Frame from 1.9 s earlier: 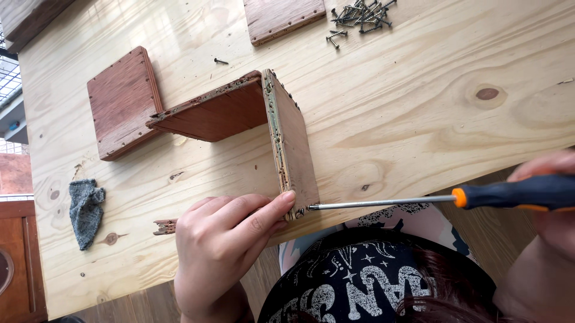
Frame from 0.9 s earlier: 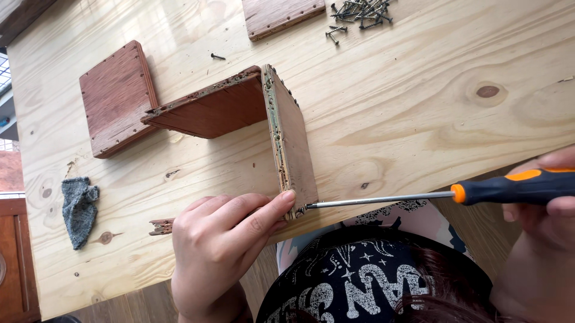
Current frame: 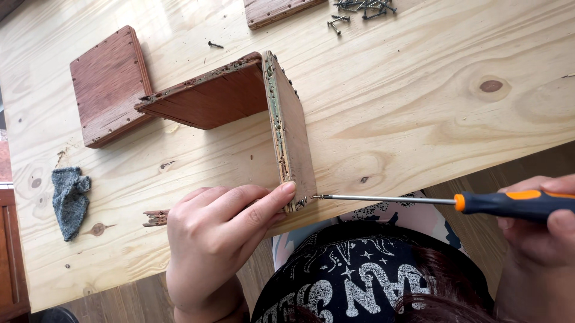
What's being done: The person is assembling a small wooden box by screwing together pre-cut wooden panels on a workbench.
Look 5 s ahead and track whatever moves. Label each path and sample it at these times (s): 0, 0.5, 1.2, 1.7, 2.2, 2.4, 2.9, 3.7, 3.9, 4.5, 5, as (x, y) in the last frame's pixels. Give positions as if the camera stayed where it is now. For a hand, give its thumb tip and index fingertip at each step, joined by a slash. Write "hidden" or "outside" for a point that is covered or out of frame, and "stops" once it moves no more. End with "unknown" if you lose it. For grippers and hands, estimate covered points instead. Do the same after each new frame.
screwdriver with blue and orange handle: (465, 203) (458, 190) (457, 190) (454, 189) (456, 195) (452, 188) (450, 194) (448, 183) (447, 189) (451, 189) (453, 193)
dark metal screw: (318, 196) (314, 196) (314, 196) (311, 197) (305, 200) (299, 199) (301, 197) (302, 195) (301, 195) (308, 193) (311, 192)
left hand: (278, 203)/(290, 189) (274, 202)/(289, 188) (277, 202)/(289, 188) (274, 202)/(289, 187) (266, 203)/(284, 191) (266, 201)/(285, 190) (271, 203)/(285, 189) (269, 199)/(286, 189) (271, 197)/(287, 187) (278, 198)/(288, 187) (279, 197)/(288, 184)
right hand: (559, 217)/(547, 187) outside/(536, 162) (567, 188)/(528, 169) (563, 196)/(538, 164) (573, 195)/(541, 174) outside/(552, 153) (570, 196)/(529, 171) (559, 187)/(540, 152) outside/(527, 173) (565, 180)/(525, 169) (570, 187)/(532, 178)

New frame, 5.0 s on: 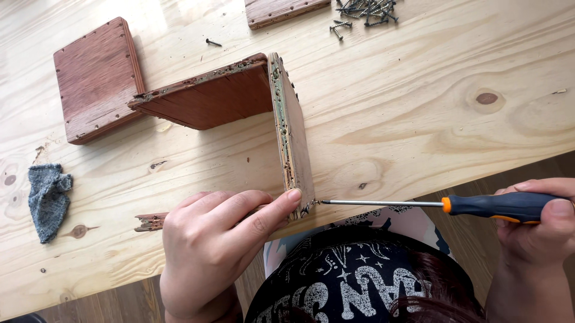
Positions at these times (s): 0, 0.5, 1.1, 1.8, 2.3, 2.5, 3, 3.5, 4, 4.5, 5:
screwdriver with blue and orange handle: (452, 205) (451, 205) (451, 207) (442, 198) (447, 195) (454, 194) (412, 129) (417, 127) stops
three-sided wooden box frame: (289, 134) (290, 133) (290, 134) (287, 133) (288, 131) (290, 135) (291, 150) (289, 154) (299, 144) (307, 141) (304, 139)
dark metal screw: hidden hidden hidden hidden hidden hidden hidden hidden hidden (334, 212) (322, 210)
left hand: (284, 206)/(295, 194) (283, 205)/(296, 193) (284, 206)/(297, 194) (279, 204)/(296, 194) (275, 201)/(298, 191) (275, 210)/(299, 195) (272, 218)/(303, 203) (286, 228)/(303, 207) (291, 220)/(302, 200) stops
right hand: (559, 200)/(522, 190) (560, 206)/(528, 190) (568, 217)/(539, 192) (533, 209)/(524, 174) (537, 195)/(517, 174) (557, 185)/(535, 175) (438, 138)/(438, 102) (354, 35)/(351, 31) (371, 110)/(372, 111) (344, 209)/(339, 204) (329, 217)/(324, 203)

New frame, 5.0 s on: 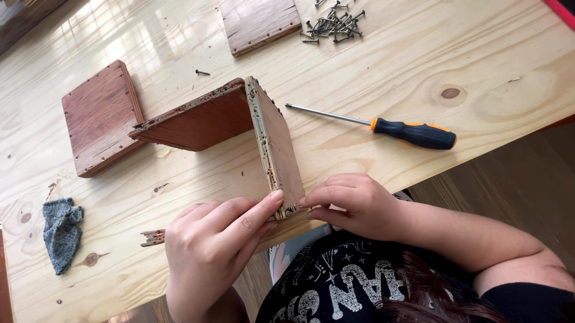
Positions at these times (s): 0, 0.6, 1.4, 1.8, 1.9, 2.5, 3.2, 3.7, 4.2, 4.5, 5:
screwdriver with blue and orange handle: (378, 126) (378, 126) (382, 126) (445, 167) (444, 180) (429, 183) (428, 179) (430, 184) (426, 179) (424, 181) (438, 132)
left hand: (271, 215)/(277, 197) (267, 216)/(275, 197) (260, 216)/(273, 198) (265, 217)/(272, 200) (264, 217)/(271, 201) (264, 215)/(271, 201) (260, 214)/(271, 199) (256, 212)/(270, 199) (254, 213)/(269, 198) (254, 212)/(268, 198) (283, 243)/(242, 182)
right hand: (310, 215)/(303, 202) (301, 213)/(303, 204) (430, 153)/(437, 124) (543, 152)/(522, 147) (540, 158)/(522, 153) (519, 163)/(502, 159) (525, 166)/(509, 148) (531, 174)/(501, 147) (509, 173)/(491, 140) (512, 177)/(492, 147) (546, 115)/(503, 123)

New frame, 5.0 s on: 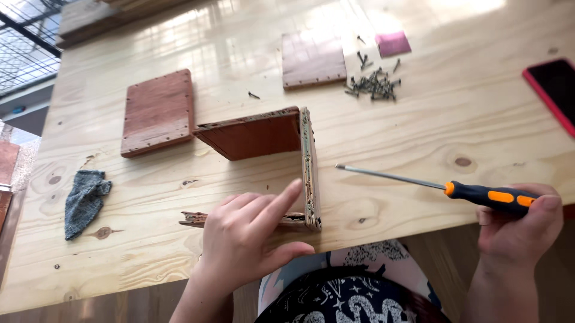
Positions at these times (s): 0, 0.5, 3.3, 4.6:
screwdriver with blue and orange handle: (454, 189) (454, 168) (441, 172) hidden
three-sided wooden box frame: (310, 168) (311, 145) (204, 171) (204, 171)
small square wooden panel: (314, 59) (314, 59) (304, 33) (274, 74)
left hand: (316, 242)/(297, 182) (330, 206)/(333, 151) (333, 80)/(335, 70) (290, 101)/(255, 43)
right hand: (549, 194)/(511, 194) (549, 185)/(518, 182) (496, 194)/(501, 187) unknown

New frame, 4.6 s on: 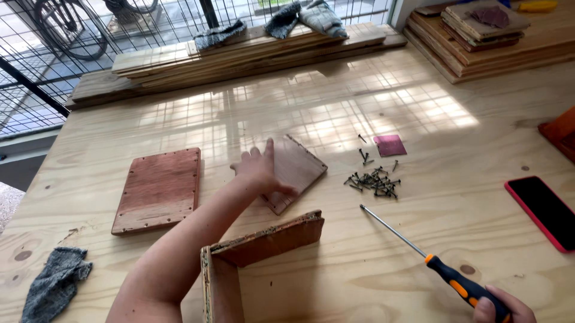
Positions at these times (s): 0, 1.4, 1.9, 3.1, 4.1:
three-sided wooden box frame: (220, 292) outside outside outside outside
small square wooden panel: (289, 172) (357, 248) (344, 266) (350, 268) (348, 270)
left hand: (298, 191)/(268, 135) (311, 240)/(305, 195) (299, 235)/(292, 225) (318, 237)/(332, 206) (315, 235)/(339, 207)

